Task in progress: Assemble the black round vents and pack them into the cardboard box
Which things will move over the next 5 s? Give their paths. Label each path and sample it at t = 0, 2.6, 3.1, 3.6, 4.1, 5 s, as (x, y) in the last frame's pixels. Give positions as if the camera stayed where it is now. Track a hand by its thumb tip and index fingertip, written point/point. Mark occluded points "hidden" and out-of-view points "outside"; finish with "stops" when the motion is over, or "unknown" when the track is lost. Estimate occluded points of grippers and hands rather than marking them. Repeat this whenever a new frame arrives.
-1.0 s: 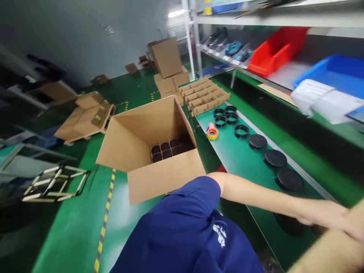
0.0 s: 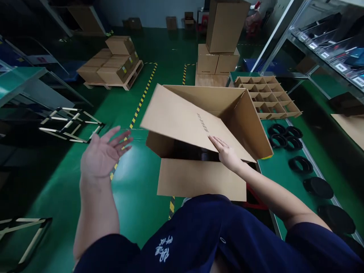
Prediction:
flat printed cardboard sheet: (196, 125) (199, 147) (190, 146) stops
cardboard divider grid: (264, 95) (304, 46) (161, 80) (166, 111) (192, 142) (197, 140)
left hand: (94, 132)/(121, 128) (209, 141)/(210, 141) unknown
right hand: (222, 151)/(209, 138) (304, 65)/(310, 67) (232, 153)/(226, 150) (224, 144)/(219, 146) (227, 147)/(225, 148) (208, 150)/(205, 150)

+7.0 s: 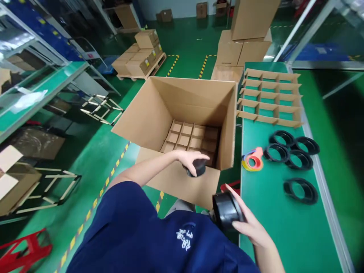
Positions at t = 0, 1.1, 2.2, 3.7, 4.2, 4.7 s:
assembled black round vent: (197, 167) (176, 127) stops
assembled black round vent: (227, 210) (188, 129) stops
assembled black round vent: hidden hidden outside (199, 132) stops
left hand: (195, 176)/(209, 159) (181, 130)/(180, 125) (248, 230)/(246, 228) (202, 135)/(199, 129) (201, 133)/(198, 129) (189, 153)/(187, 151)
right hand: (231, 219)/(226, 188) (182, 132)/(186, 127) outside unknown

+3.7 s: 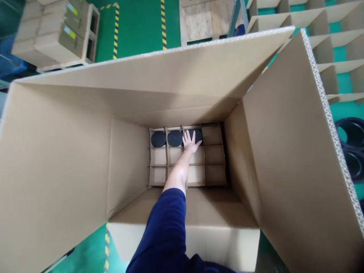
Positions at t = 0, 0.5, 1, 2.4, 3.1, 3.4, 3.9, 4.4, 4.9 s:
tape roll with red dispenser: (313, 191) (313, 191) (296, 186) (319, 129) stops
black plastic ring: (350, 134) (350, 134) (350, 134) outside outside stops
black plastic ring: (354, 165) (354, 165) (354, 165) outside outside stops
left hand: (200, 140)/(193, 131) (199, 144)/(193, 136) (200, 214)/(193, 200) outside outside outside outside unknown

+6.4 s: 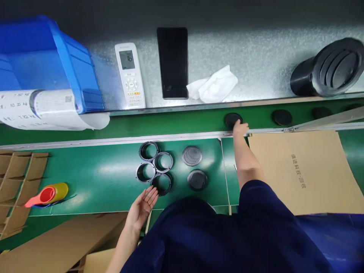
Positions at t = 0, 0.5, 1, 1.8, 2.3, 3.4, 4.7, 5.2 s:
black louvered vent cover: (233, 121) (170, 162) (149, 207) (143, 210) (161, 164) (173, 164) stops
black louvered vent cover: (282, 117) (282, 117) (282, 117) (282, 117) (282, 117) (246, 122) (112, 215) (101, 218)
left hand: (147, 193)/(152, 186) (151, 171)/(161, 164) (127, 202)/(148, 190) (124, 205)/(147, 194) (128, 201)/(145, 191) (161, 196)/(163, 193) (79, 233)/(103, 210) (59, 245)/(81, 220)
right hand: (234, 119)/(235, 122) (177, 164)/(185, 167) (155, 203)/(149, 194) (152, 226)/(145, 201) (158, 178)/(159, 156) (248, 110)/(243, 112) (109, 222)/(105, 216) (85, 216)/(90, 214)

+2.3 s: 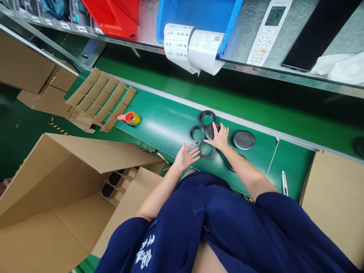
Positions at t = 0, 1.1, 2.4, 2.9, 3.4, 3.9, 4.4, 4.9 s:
black louvered vent cover: (235, 164) (235, 164) (235, 164) (235, 164) (235, 164) (235, 164) (235, 164) (227, 158)
black louvered vent cover: (213, 131) (222, 136) stops
black louvered vent cover: (360, 146) (313, 135) (184, 140) (175, 139) (191, 140) (206, 117) stops
left hand: (184, 142)/(193, 143) (201, 156)/(201, 156) (168, 138)/(184, 132) (154, 138)/(168, 131) (182, 133)/(193, 132) (184, 136)/(188, 139) (186, 140)/(186, 142) (205, 150)/(205, 149)
right hand: (204, 141)/(214, 124) (342, 117)/(327, 119) (194, 139)/(187, 135) (180, 127)/(173, 132) (186, 152)/(184, 131) (200, 119)/(204, 109) (222, 118)/(224, 115) (231, 158)/(239, 165)

